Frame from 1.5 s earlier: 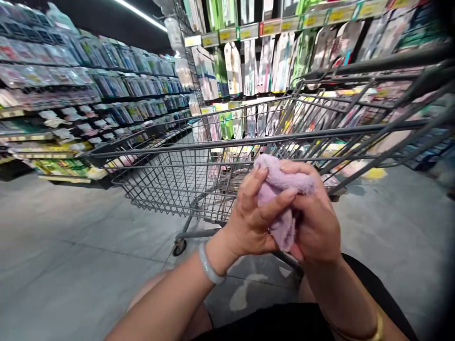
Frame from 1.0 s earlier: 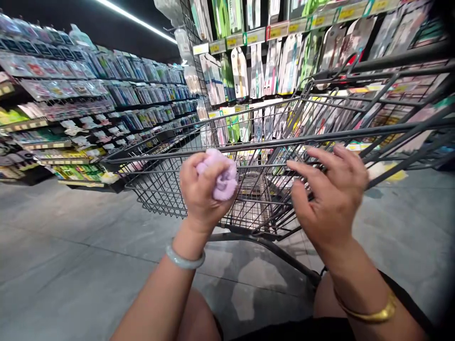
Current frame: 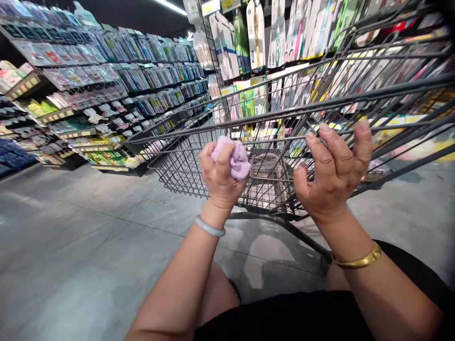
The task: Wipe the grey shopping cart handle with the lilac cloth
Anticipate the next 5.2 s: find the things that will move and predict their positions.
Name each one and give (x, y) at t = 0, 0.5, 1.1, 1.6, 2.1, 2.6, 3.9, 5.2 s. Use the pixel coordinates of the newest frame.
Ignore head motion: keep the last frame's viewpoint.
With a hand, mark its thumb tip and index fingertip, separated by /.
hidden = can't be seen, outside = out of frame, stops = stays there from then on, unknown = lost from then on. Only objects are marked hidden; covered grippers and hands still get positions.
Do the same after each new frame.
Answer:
lilac cloth: (234, 159) (234, 158) (239, 162) (198, 152) (195, 146) (243, 163) (242, 173) (180, 160)
left hand: (247, 162)/(236, 145) (251, 161)/(240, 145) (249, 163)/(242, 153) (208, 151)/(198, 140) (209, 148)/(185, 124) (245, 163)/(244, 153) (244, 173)/(244, 163) (187, 156)/(177, 154)
right hand: (304, 168)/(306, 136) (304, 168)/(300, 143) (293, 168)/(289, 158) (290, 172)/(287, 154) (270, 181)/(259, 168) (270, 178)/(260, 167) (261, 180)/(258, 178) (262, 183)/(257, 181)

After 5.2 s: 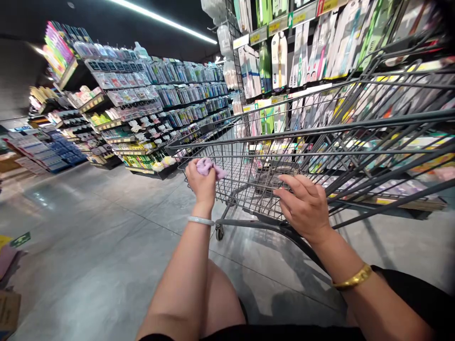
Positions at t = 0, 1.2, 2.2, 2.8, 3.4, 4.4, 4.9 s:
lilac cloth: (206, 169) (235, 178) hidden (269, 195) (281, 205) (285, 204) (281, 199)
left hand: (212, 165)/(205, 163) (241, 182)/(232, 172) unknown
right hand: (281, 196)/(277, 194) (292, 220)/(281, 211) (311, 207)/(305, 201) (299, 210)/(299, 209) (296, 209)/(299, 210) (294, 206)/(289, 186) (293, 205)/(289, 188)

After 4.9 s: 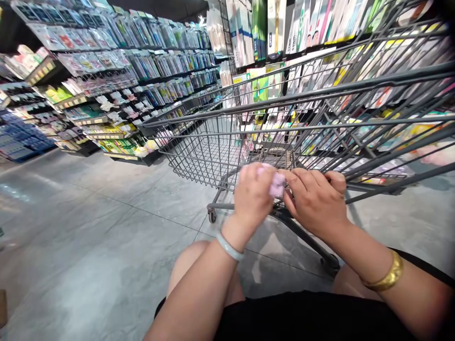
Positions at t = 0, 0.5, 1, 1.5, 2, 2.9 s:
lilac cloth: (274, 183) (249, 167) (242, 161) (242, 150) (269, 152) (239, 150)
left hand: (264, 180)/(268, 168) (249, 170)/(248, 158) (248, 166)/(245, 155) (248, 158)/(244, 146) (264, 152)/(261, 139) (252, 152)/(237, 136)

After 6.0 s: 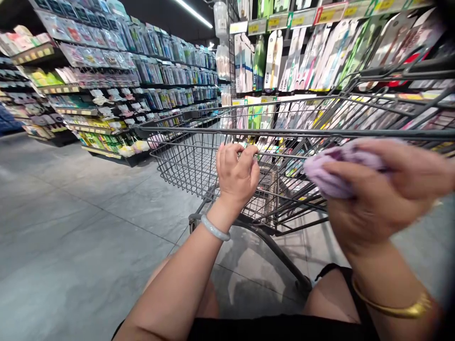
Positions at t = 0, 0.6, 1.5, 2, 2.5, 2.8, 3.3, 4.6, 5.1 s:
lilac cloth: (340, 170) (287, 171) (283, 195) (286, 195) (279, 200) (286, 190) (300, 167) (304, 185) (342, 188)
left hand: (253, 160)/(258, 150) (250, 163)/(256, 148) (247, 178)/(251, 172) (250, 178)/(250, 168) (249, 177)/(251, 168) (249, 172)/(251, 164) (288, 122)/(273, 139) (280, 120)/(268, 139) (280, 126)/(280, 126)
right hand: (310, 180)/(307, 173) (275, 180)/(273, 181) (256, 197)/(258, 199) (270, 201)/(270, 204) (276, 200)/(277, 201) (281, 197)/(282, 199) (287, 172)/(290, 175) (296, 187)/(298, 191) (337, 194)/(336, 200)

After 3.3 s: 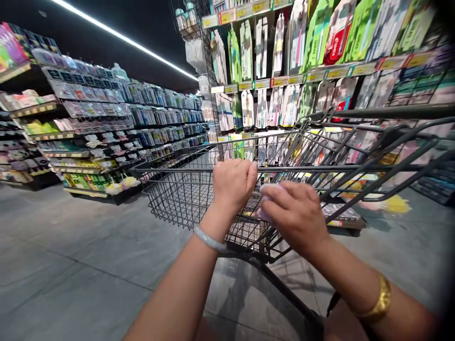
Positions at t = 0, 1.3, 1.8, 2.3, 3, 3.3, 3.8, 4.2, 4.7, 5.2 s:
lilac cloth: (270, 197) (277, 211) (303, 212) (295, 234) (291, 224) (289, 234) (297, 223) (309, 214) (304, 215) (307, 209)
grey wire shopping cart: (252, 188) (252, 189) (256, 189) (266, 189) (263, 189) (262, 190) (259, 193) (263, 197) (263, 198) (273, 205)
left hand: (255, 164)/(249, 175) (250, 163)/(245, 176) (250, 168)/(252, 165) (267, 175)/(266, 161) (275, 181)/(266, 165) (286, 185)/(275, 165) (245, 171)/(233, 183) (271, 178)/(252, 192) (254, 177)/(239, 193) (284, 190)/(269, 192)
right hand: (261, 203)/(264, 204) (271, 215)/(273, 217) (301, 217)/(301, 222) (274, 238)/(271, 243) (281, 234)/(283, 238) (267, 240)/(264, 242) (273, 231)/(272, 236) (286, 220)/(289, 225) (287, 224)/(288, 230) (284, 220)/(281, 225)

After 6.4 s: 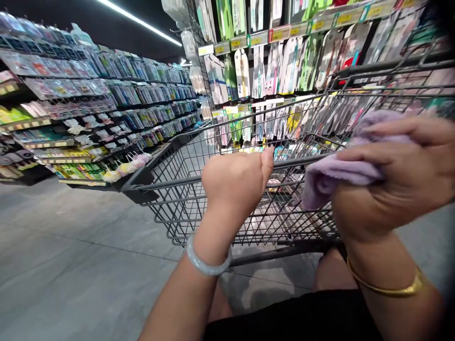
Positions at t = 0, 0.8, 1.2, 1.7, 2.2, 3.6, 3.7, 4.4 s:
lilac cloth: hidden (253, 184) (253, 189) (271, 173) (256, 190) (295, 184) (299, 180) (281, 200)
grey wire shopping cart: (277, 182) (283, 176) (281, 183) (282, 183) (274, 183) (292, 171) (294, 171) (300, 165)
left hand: (273, 152)/(254, 174) (210, 146)/(209, 175) (205, 150)/(204, 177) (210, 149)/(207, 175) (207, 147)/(206, 174) (250, 154)/(247, 162) (247, 152)/(245, 161) (259, 154)/(259, 149)

